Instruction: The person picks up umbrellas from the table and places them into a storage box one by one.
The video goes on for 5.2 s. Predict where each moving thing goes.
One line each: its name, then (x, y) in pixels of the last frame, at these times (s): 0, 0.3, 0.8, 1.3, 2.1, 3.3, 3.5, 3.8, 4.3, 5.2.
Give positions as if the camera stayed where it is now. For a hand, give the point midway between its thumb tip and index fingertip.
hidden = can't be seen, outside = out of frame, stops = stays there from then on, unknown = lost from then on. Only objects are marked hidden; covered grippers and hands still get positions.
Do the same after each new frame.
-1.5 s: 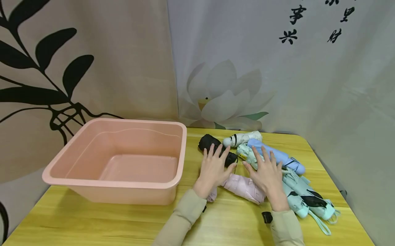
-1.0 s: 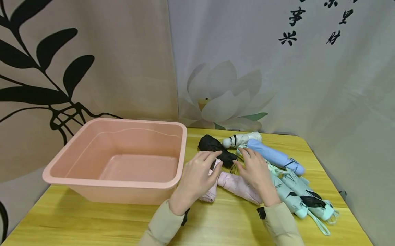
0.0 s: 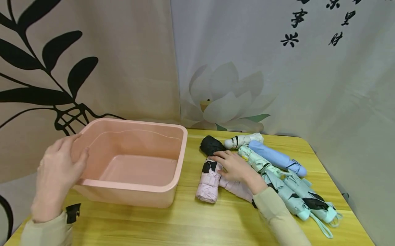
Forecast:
pink plastic storage box: (123, 162) (123, 162) (124, 162) (124, 163) (128, 164) (138, 166) (141, 167) (145, 167) (152, 169) (152, 169)
pink folded umbrella with black patches: (210, 180) (210, 180) (210, 180) (208, 181) (207, 176) (215, 154) (214, 151) (206, 146) (191, 138) (151, 132)
left hand: (80, 143) (57, 146) (64, 146) (63, 145) (67, 146) (78, 150) (80, 150) (85, 152) (91, 154) (92, 154)
right hand: (210, 163) (207, 175) (205, 179) (203, 182) (203, 176) (214, 153) (213, 150) (207, 144) (193, 136) (155, 130)

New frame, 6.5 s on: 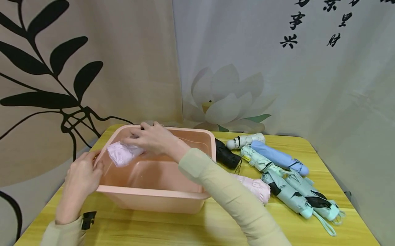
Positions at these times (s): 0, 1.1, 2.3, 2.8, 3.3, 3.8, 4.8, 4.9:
pink folded umbrella with black patches: (131, 148) (139, 165) (141, 171) (151, 174) stops
right hand: (127, 152) (135, 166) (137, 172) (130, 161) (137, 141) (175, 119) (210, 142) (209, 143)

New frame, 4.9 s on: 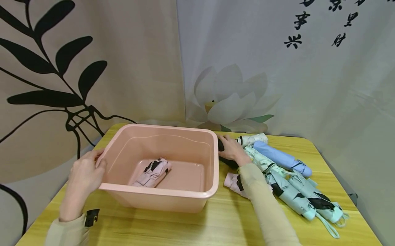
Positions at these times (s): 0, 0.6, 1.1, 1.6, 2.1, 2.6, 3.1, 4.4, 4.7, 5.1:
black folded umbrella: (226, 154) (226, 153) (226, 152) (226, 150) (226, 145) (226, 138) (226, 131) (212, 112) (202, 110) (184, 111)
right hand: (212, 143) (212, 147) (212, 147) (213, 145) (214, 140) (216, 133) (218, 126) (204, 110) (195, 109) (175, 113)

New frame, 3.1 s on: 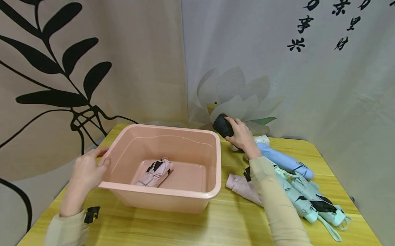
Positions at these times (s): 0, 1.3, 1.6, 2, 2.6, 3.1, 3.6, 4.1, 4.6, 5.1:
black folded umbrella: (230, 132) (217, 114) (207, 111) (190, 112) (159, 125) (153, 139) (153, 151) (151, 156) (150, 159) (153, 163)
right hand: (221, 127) (209, 112) (199, 111) (181, 114) (151, 128) (140, 145) (142, 156) (141, 162) stops

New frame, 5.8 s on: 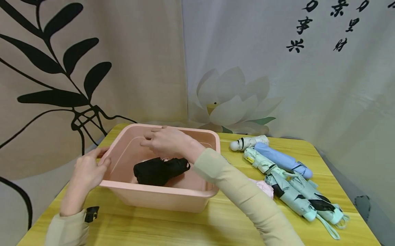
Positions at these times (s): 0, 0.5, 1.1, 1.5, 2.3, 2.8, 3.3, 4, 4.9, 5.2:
plain pale pink folded umbrella: (262, 189) (262, 189) (262, 189) (262, 189) (262, 189) (262, 189) (249, 190) (247, 190) (246, 188) (248, 185)
right hand: (144, 145) (153, 138) (189, 144) (209, 149) (232, 173) (236, 183) (237, 187) (237, 187) (237, 184) (238, 181)

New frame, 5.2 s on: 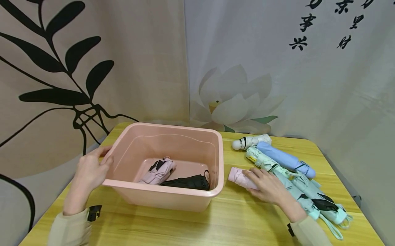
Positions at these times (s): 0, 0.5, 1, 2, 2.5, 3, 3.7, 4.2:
plain pale pink folded umbrella: (252, 182) (254, 175) (256, 166) (257, 145) (252, 139) (240, 135) (218, 132) (201, 132)
right hand: (241, 180) (244, 172) (244, 164) (247, 145) (243, 140) (229, 136) (209, 132) (192, 133)

